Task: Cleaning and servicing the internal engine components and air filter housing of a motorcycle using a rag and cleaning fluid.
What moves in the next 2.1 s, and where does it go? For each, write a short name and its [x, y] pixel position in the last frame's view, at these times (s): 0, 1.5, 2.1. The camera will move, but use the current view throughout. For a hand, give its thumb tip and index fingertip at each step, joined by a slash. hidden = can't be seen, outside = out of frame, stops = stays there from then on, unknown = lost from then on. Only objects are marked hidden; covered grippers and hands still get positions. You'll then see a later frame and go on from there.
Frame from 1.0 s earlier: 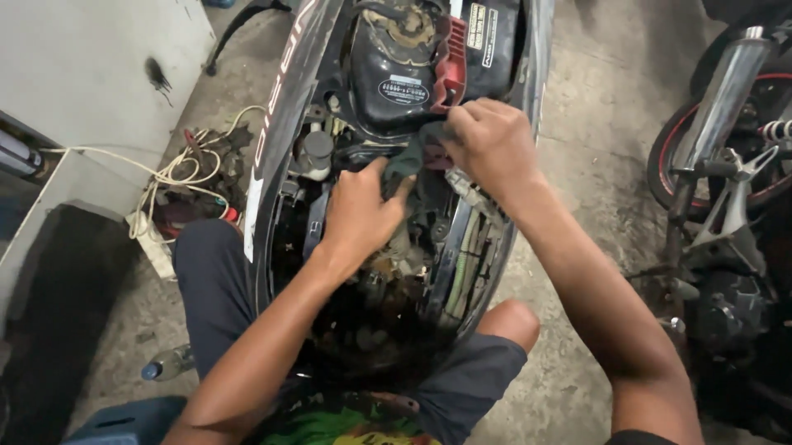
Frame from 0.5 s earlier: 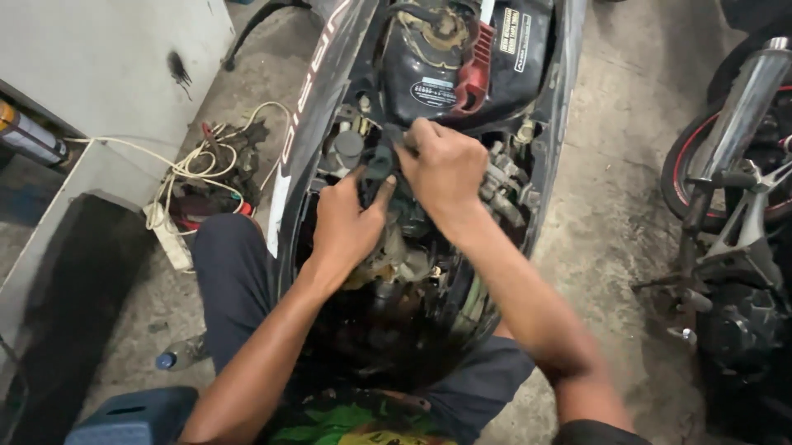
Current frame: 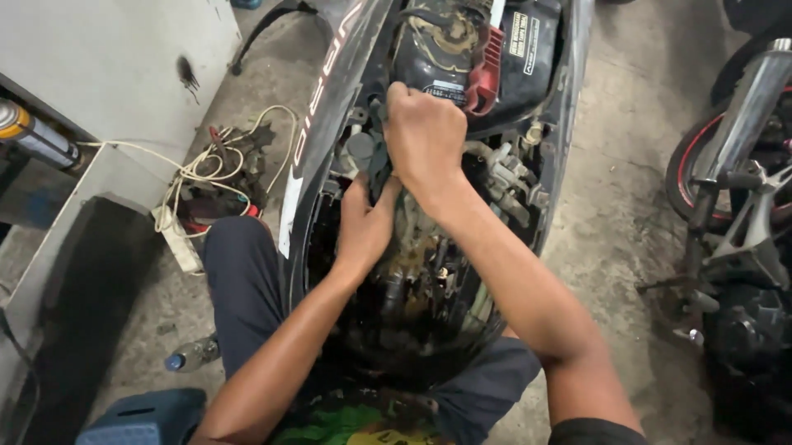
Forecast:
dark green rag: [380, 161] [408, 189] [414, 185]
left hand: [397, 172]/[403, 172] [414, 215]/[389, 168] [396, 224]/[391, 159]
right hand: [412, 120]/[408, 123] [425, 161]/[442, 165] [437, 149]/[422, 143]

